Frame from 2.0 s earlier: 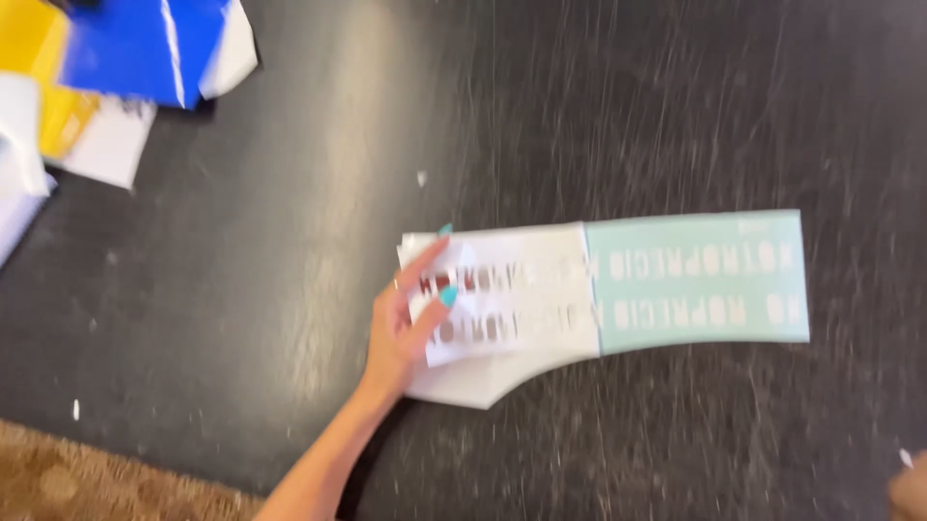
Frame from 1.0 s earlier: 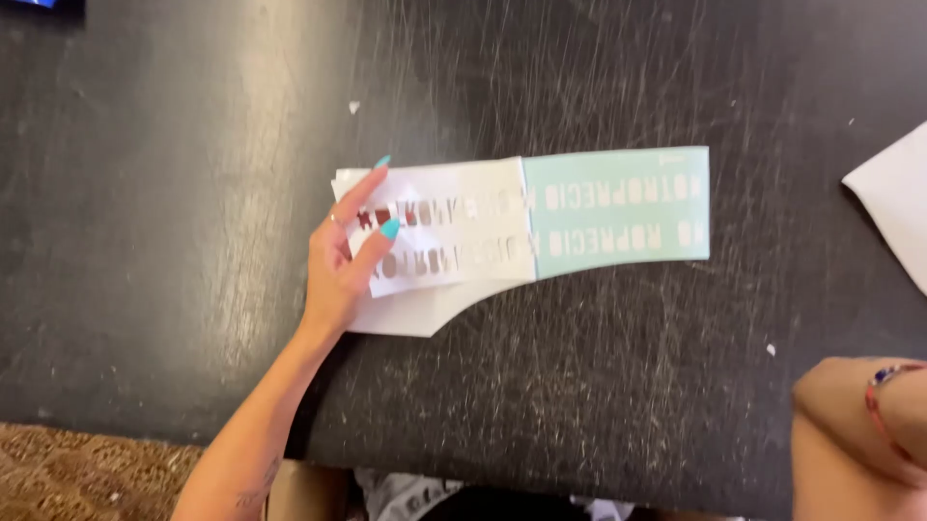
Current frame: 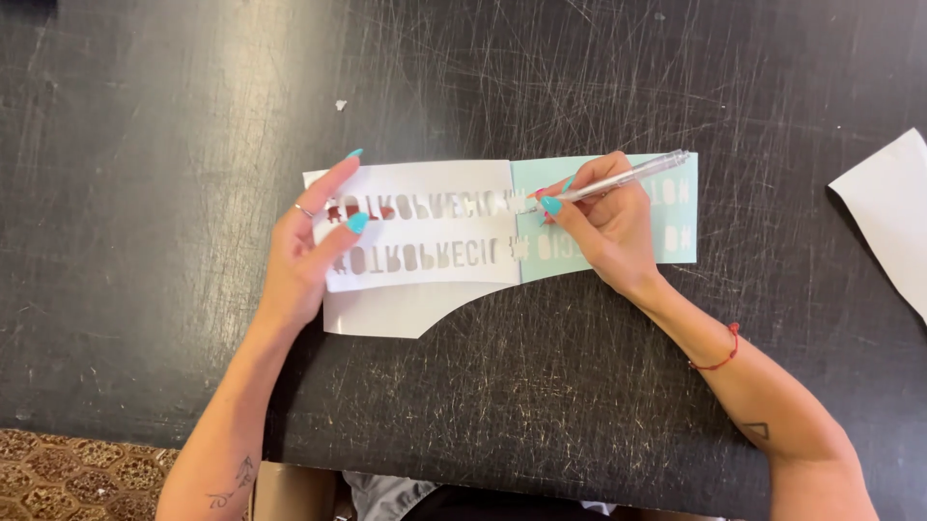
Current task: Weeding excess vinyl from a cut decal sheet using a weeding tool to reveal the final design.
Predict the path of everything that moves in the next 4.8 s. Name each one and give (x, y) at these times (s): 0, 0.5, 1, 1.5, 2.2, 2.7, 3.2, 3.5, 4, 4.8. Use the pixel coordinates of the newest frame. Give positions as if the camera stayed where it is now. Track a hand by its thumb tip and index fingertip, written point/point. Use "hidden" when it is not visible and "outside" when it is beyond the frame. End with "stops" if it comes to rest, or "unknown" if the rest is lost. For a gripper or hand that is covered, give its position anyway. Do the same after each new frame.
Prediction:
white vinyl decal sheet with mint backing: (503, 224) (501, 224) (499, 223) (499, 224) (499, 224) (495, 225) (488, 225) (484, 225) (477, 228) (473, 227)
silver weeding pen: (608, 182) (600, 182) (600, 182) (601, 184) (600, 191) (594, 195) (597, 194) (606, 191) (573, 230) (570, 238)
left hand: (356, 225)/(346, 159) (347, 224)/(344, 158) (343, 225)/(339, 160) (359, 237)/(342, 160) (355, 234)/(340, 158) (354, 232)/(336, 157) (316, 233)/(304, 155) (306, 232)/(292, 155) (304, 233)/(295, 154) (325, 226)/(314, 157)
right hand: (548, 204)/(575, 185) (547, 200)/(570, 186) (549, 199)/(571, 184) (545, 191)/(574, 181) (538, 198)/(567, 187) (537, 203)/(563, 191) (540, 200)/(564, 191) (544, 203)/(571, 190) (516, 246)/(541, 231) (518, 252)/(537, 245)

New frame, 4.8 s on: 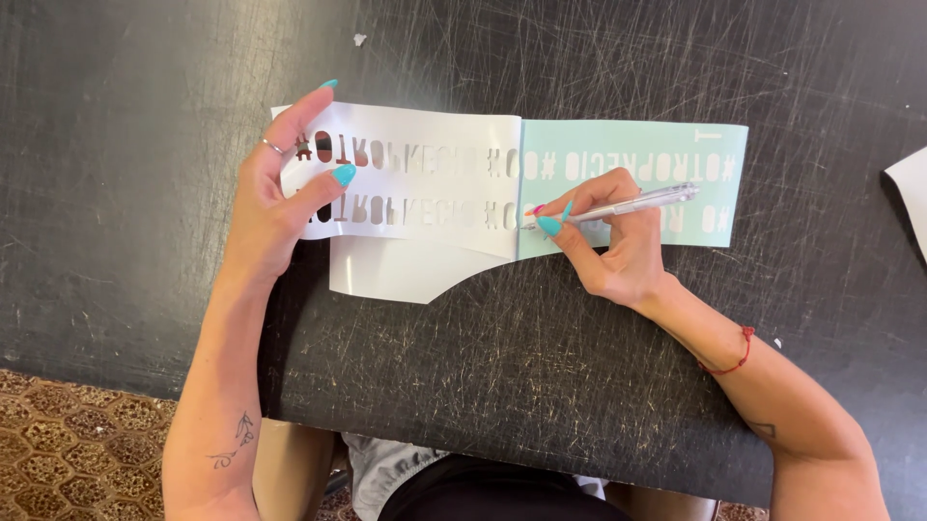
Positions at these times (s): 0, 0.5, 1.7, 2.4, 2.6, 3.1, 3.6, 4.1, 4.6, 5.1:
white vinyl decal sheet with mint backing: (507, 188) (507, 189) (502, 188) (503, 192) (501, 193) (504, 191) (496, 193) (497, 190) (494, 187) (488, 190)
silver weeding pen: (613, 208) (603, 223) (615, 165) (608, 178) (607, 177) (608, 178) (604, 179) (587, 210) (538, 231) (542, 230)
left hand: (344, 175)/(334, 94) (345, 182)/(337, 94) (330, 178)/(322, 95) (345, 188)/(332, 98) (340, 183)/(328, 95) (342, 183)/(329, 96) (303, 179)/(295, 86) (313, 177)/(307, 89) (300, 224)/(287, 139) (289, 227)/(265, 145)
right hand: (553, 220)/(575, 214) (552, 228)/(568, 222) (549, 171)/(575, 165) (548, 179)/(571, 175) (547, 179)/(573, 176) (549, 181)/(569, 176) (548, 181)/(566, 178) (563, 222)/(561, 196) (511, 250)/(526, 230) (515, 249)/(530, 228)

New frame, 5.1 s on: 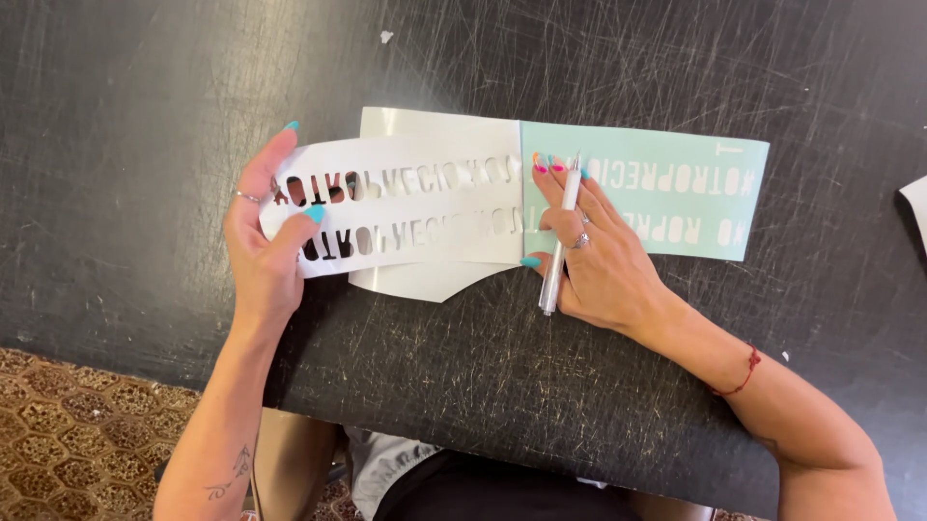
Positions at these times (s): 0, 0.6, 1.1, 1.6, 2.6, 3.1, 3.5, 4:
silver weeding pen: (562, 234) (672, 175) (608, 195) stops
left hand: (313, 221)/(292, 138) (342, 195)/(317, 115) (320, 196)/(300, 115) stops
right hand: (534, 252)/(551, 232) (635, 160)/(603, 148) (580, 184)/(579, 174) (577, 190)/(570, 183) (578, 189)/(573, 183) (580, 183)/(571, 176) (579, 187)/(573, 181) (581, 189)/(576, 184)

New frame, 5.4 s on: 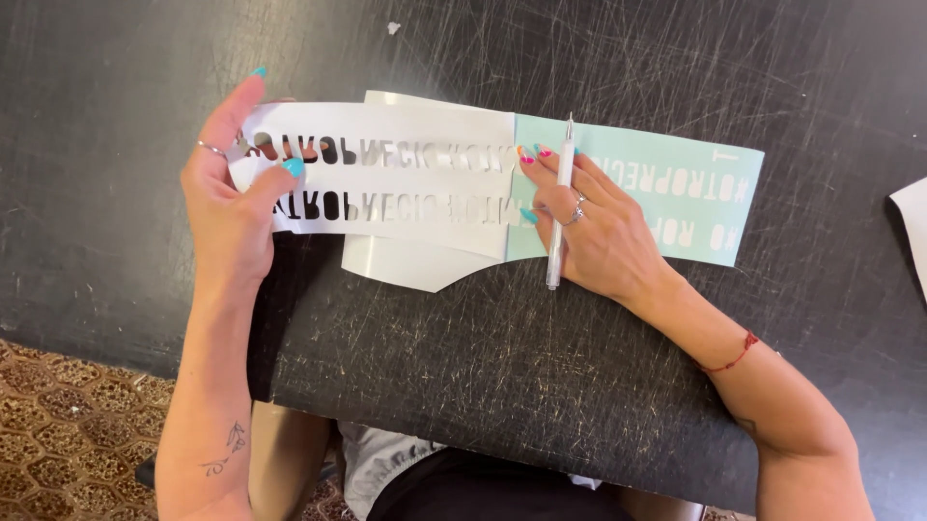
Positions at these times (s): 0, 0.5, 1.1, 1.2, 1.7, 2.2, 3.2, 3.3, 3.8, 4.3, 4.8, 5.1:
silver weeding pen: (562, 203) (562, 205) (568, 203) (569, 203) (579, 203) (627, 235) (612, 204) (613, 201) (613, 196) (605, 198) stops
left hand: (297, 173)/(263, 82) (285, 187)/(247, 98) (285, 160)/(261, 43) (297, 132)/(278, 20) (297, 146)/(293, 35) (301, 147)/(287, 37) (300, 145)/(290, 39) (297, 145)/(291, 38) (300, 143)/(291, 38) (301, 142)/(290, 38) (254, 131)/(235, 15) (247, 145)/(239, 17)
right hand: (544, 206)/(529, 171) (543, 212)/(530, 169) (550, 218)/(530, 173) (551, 217)/(531, 172) (541, 224)/(545, 198) (583, 221)/(571, 197) (566, 208)/(552, 208) (566, 206)/(553, 205) (565, 203)/(554, 213) (558, 205)/(546, 218) (554, 206)/(546, 216) (557, 205)/(548, 211)

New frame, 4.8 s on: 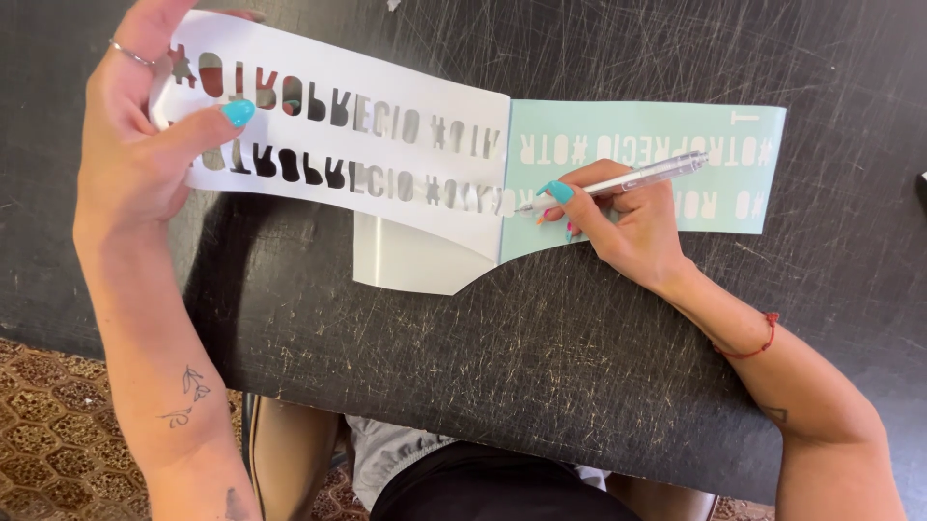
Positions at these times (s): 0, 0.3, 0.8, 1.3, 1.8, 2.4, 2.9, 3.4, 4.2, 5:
white vinyl decal sheet with mint backing: (490, 171) (490, 174) (491, 172) (491, 169) (492, 168) (492, 167) (477, 168) (464, 164) (469, 173) (481, 181)
silver weeding pen: (614, 184) (614, 183) (613, 159) (608, 160) (608, 157) (608, 157) (620, 154) (528, 188) (526, 196) (592, 146)
left hand: (241, 114)/outside (235, 128)/outside (270, 129)/(252, 1) (276, 122)/(256, 1) (264, 122)/outside (259, 120)/outside (219, 119)/outside (208, 132)/(193, 5) (261, 197)/(241, 170) (461, 181)/(482, 119)
right hand: (562, 188)/(553, 200) (564, 187)/(555, 194) (565, 157)/(551, 143) (560, 154)/(551, 153) (558, 154)/(551, 152) (557, 153)/(548, 151) (572, 149)/(557, 132) (515, 196)/(495, 152) (496, 213)/(502, 183) (558, 131)/(547, 110)

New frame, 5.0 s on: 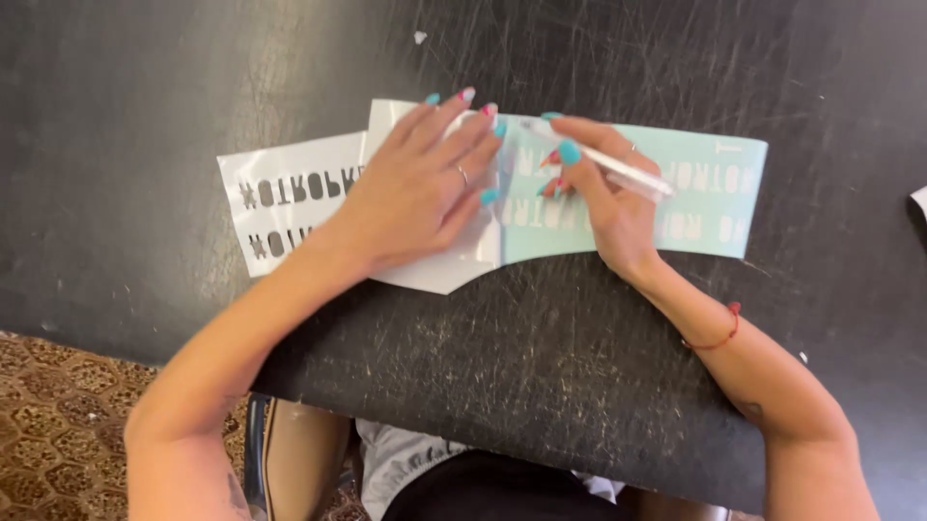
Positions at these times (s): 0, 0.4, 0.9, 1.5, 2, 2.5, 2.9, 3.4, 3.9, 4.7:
white vinyl decal sheet with mint backing: (495, 191) (489, 176) (485, 177) (485, 178) (484, 179) (486, 177) (482, 178) stops
silver weeding pen: (598, 159) (586, 160) (578, 169) (579, 171) (576, 171) (577, 168) (576, 168) (577, 176) (578, 207) (576, 206)
left hand: (477, 191)/(497, 135) (468, 187)/(486, 132) (469, 191)/(486, 133) (469, 192)/(483, 137) (465, 192)/(484, 137) (470, 191)/(486, 137) (460, 194)/(480, 136) (453, 199)/(473, 137) (460, 194)/(476, 138) (446, 194)/(473, 136)
right hand: (567, 145)/(557, 127) (552, 149)/(556, 152) (542, 162)/(546, 163) (542, 164)/(547, 164) (539, 163)/(544, 164) (540, 157)/(546, 161) (540, 156)/(546, 161) (541, 165)/(548, 172) (541, 200)/(543, 207) (540, 196)/(541, 204)

